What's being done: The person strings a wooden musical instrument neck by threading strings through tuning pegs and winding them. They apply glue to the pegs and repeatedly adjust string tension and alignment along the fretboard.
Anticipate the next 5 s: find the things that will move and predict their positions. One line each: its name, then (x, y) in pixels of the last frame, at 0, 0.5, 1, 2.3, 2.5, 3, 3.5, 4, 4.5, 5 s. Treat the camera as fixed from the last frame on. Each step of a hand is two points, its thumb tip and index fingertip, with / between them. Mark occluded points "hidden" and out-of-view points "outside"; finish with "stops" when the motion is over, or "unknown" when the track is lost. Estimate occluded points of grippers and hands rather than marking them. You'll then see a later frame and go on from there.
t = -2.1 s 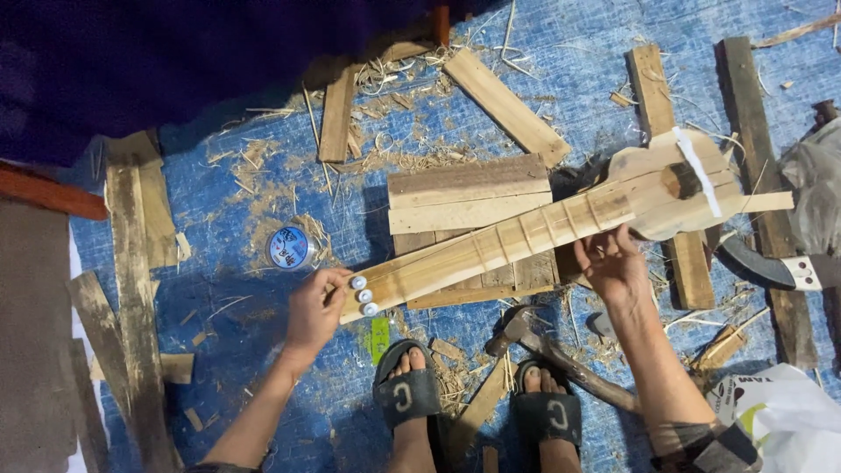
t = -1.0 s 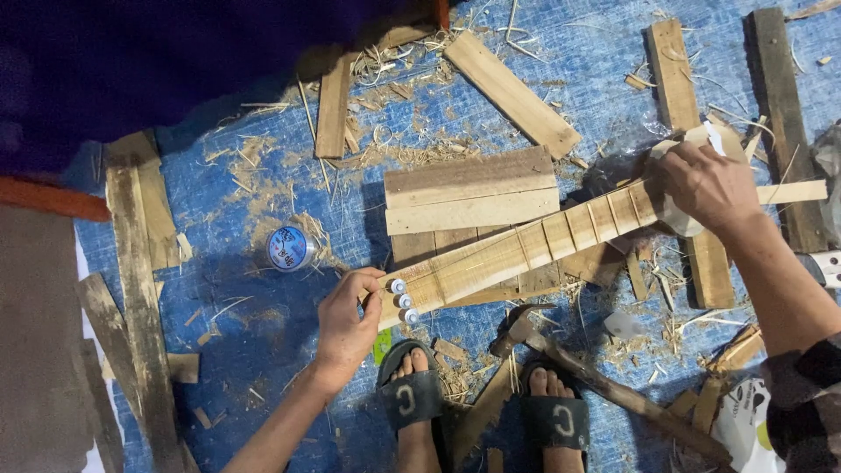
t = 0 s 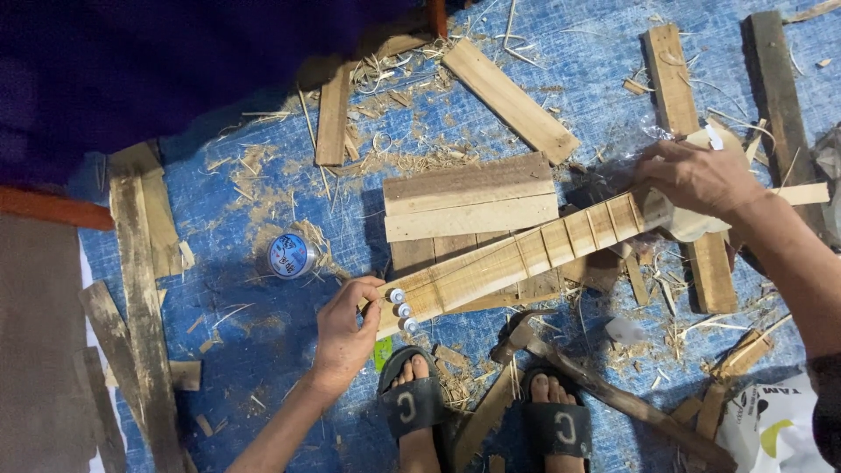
handmade wooden guitar: (589, 229) (590, 227) (589, 226) (585, 231) (586, 231) (587, 232) (587, 246) (577, 256) (577, 248) (577, 246)
thin clear string: (510, 242) (514, 241) (510, 239) (513, 245) (514, 244) (520, 245) (514, 254) (504, 263) (507, 252) (509, 249)
right hand: (645, 178)/(636, 175) (683, 186)/(670, 163) (671, 183)/(667, 157) (683, 194)/(661, 173) (679, 197)/(660, 171) (772, 313)/(766, 293) (670, 441)/(664, 414) (579, 362)/(573, 349) (430, 293)/(431, 287) (416, 288)/(416, 271)

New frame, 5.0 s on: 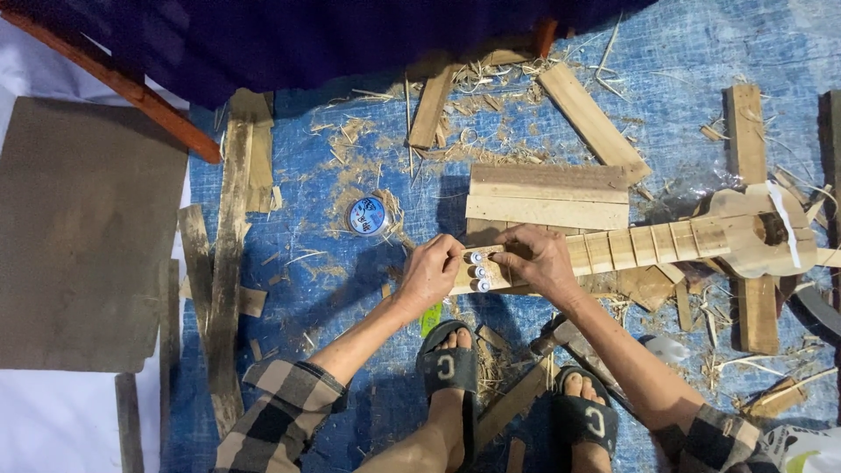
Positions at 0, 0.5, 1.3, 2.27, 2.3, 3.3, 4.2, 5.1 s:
left hand: (456, 260)/(456, 261) (457, 252)/(454, 256) (461, 248)/(457, 247) (463, 220)/(471, 212) (463, 220)/(474, 209) (483, 249)/(465, 236) (488, 247)/(473, 237) (484, 248)/(479, 239)
right hand: (492, 257)/(496, 243) (491, 255)/(495, 244) (488, 257)/(494, 238) (473, 242)/(476, 243) (473, 242)/(475, 244) (480, 237)/(488, 239) (502, 246)/(509, 254) (511, 264)/(513, 274)

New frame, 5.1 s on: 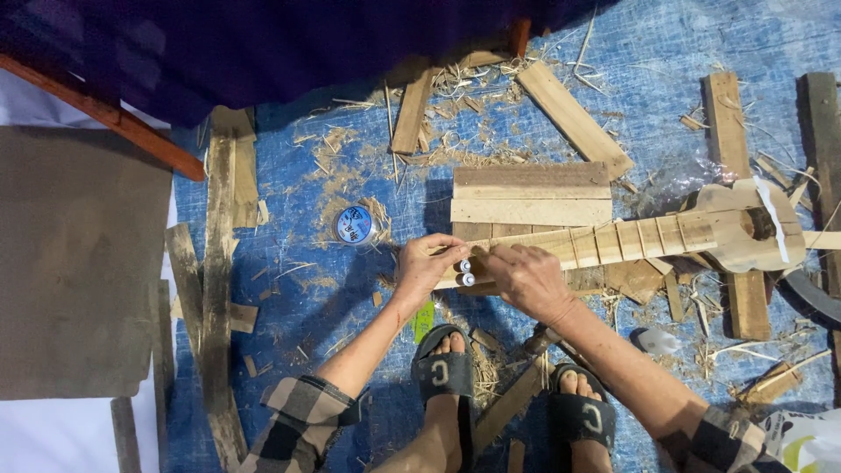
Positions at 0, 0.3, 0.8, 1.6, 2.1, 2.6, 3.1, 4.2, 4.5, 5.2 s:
left hand: (470, 251)/(464, 242) (471, 248)/(463, 238) (471, 249)/(464, 241) (471, 249)/(466, 241) (467, 244)/(462, 236) (470, 248)/(464, 240) (465, 246)/(455, 233) (448, 267)/(457, 236) stops
right hand: (498, 265)/(500, 275) (500, 257)/(503, 266) (497, 258)/(497, 257) (475, 283)/(470, 285) (462, 301)/(459, 300) (458, 292)/(457, 295) (452, 303)/(455, 305) (449, 287)/(448, 288) (451, 278)/(444, 286) (470, 311)/(467, 315)

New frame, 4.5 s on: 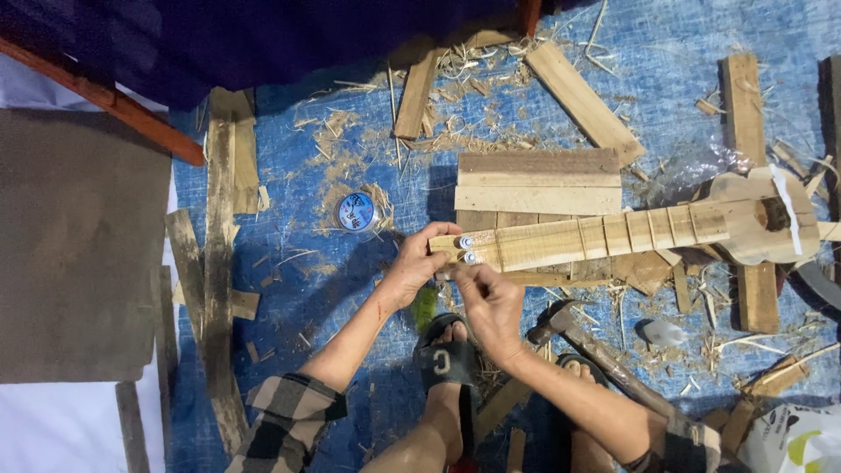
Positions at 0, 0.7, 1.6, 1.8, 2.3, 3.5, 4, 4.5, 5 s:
left hand: (452, 258)/(463, 228) (450, 257)/(462, 223) (463, 268)/(444, 215) (467, 267)/(437, 217) (466, 267)/(442, 220) (466, 266)/(441, 226) (464, 266)/(439, 228) (466, 265)/(449, 231) (468, 259)/(461, 226)
right hand: (455, 269)/(447, 278) (474, 302)/(470, 306) (477, 311)/(476, 313) (476, 310)/(477, 314) (465, 318)/(473, 316) (487, 300)/(486, 299) (498, 274)/(498, 277) (479, 306)/(478, 310) (438, 292)/(443, 297)

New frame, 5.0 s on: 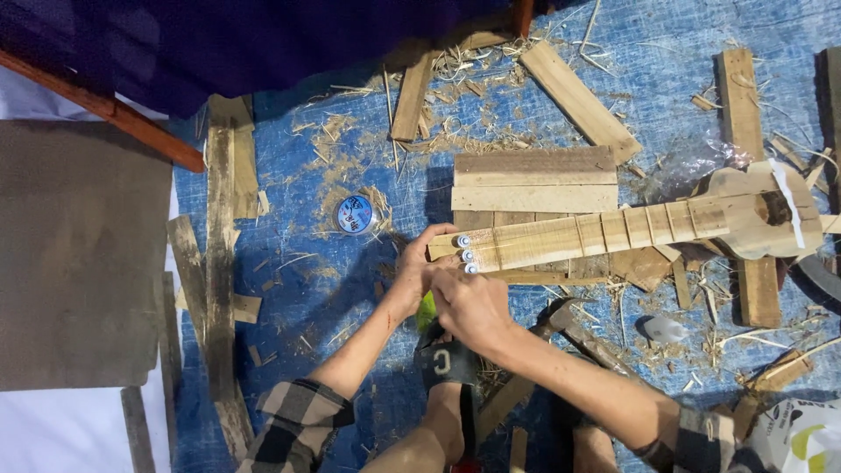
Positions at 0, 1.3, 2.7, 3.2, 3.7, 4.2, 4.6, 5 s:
handmade wooden guitar: (645, 226) (640, 226) (642, 226) (646, 227) (679, 238) stops
thin clear string: (577, 226) (573, 225) (577, 225) (576, 227) (601, 235) (603, 240) (609, 240) (608, 233)
left hand: (463, 258)/(456, 226) (452, 234)/(452, 227) (448, 234)/(461, 233) (448, 237)/(463, 235) (526, 347)/(553, 359) unknown
right hand: (434, 292)/(439, 297) (459, 200)/(457, 198) (515, 246)/(512, 245) (505, 260)/(504, 266) (503, 261)/(511, 270) (512, 265)/(516, 273) (516, 266)/(522, 276) (510, 264)/(512, 270)

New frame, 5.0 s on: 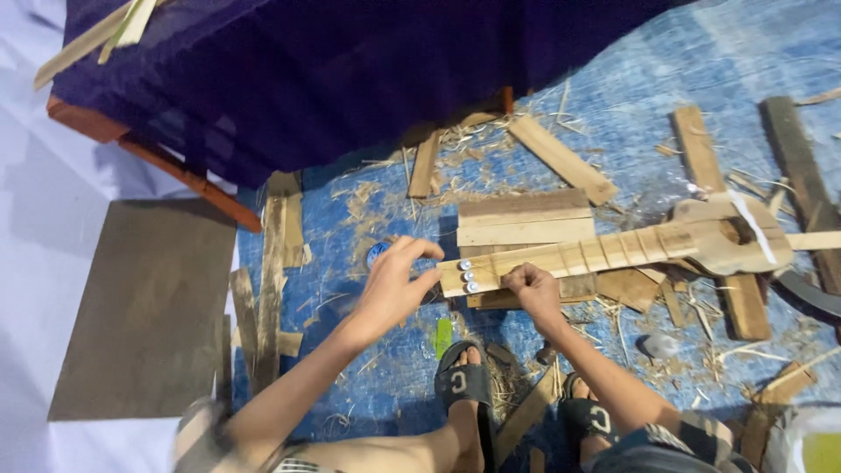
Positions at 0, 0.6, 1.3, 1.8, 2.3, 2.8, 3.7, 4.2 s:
handmade wooden guitar: (639, 246) (617, 243) (615, 241) (615, 242) (621, 250) (619, 244) stops
thin clear string: (578, 248) (560, 247) stops
left hand: (439, 276)/(442, 259) (471, 263)/(450, 244) (469, 261)/(474, 260) (468, 263)/(470, 261) (485, 274)/(487, 272) (472, 258)/(478, 267) stops
right hand: (503, 280)/(505, 285) (501, 275)/(505, 283) (499, 282)/(502, 290) (499, 279)/(502, 288) (498, 272)/(500, 278) (572, 310)/(568, 310) (640, 290)/(630, 289) (659, 328)/(656, 321)

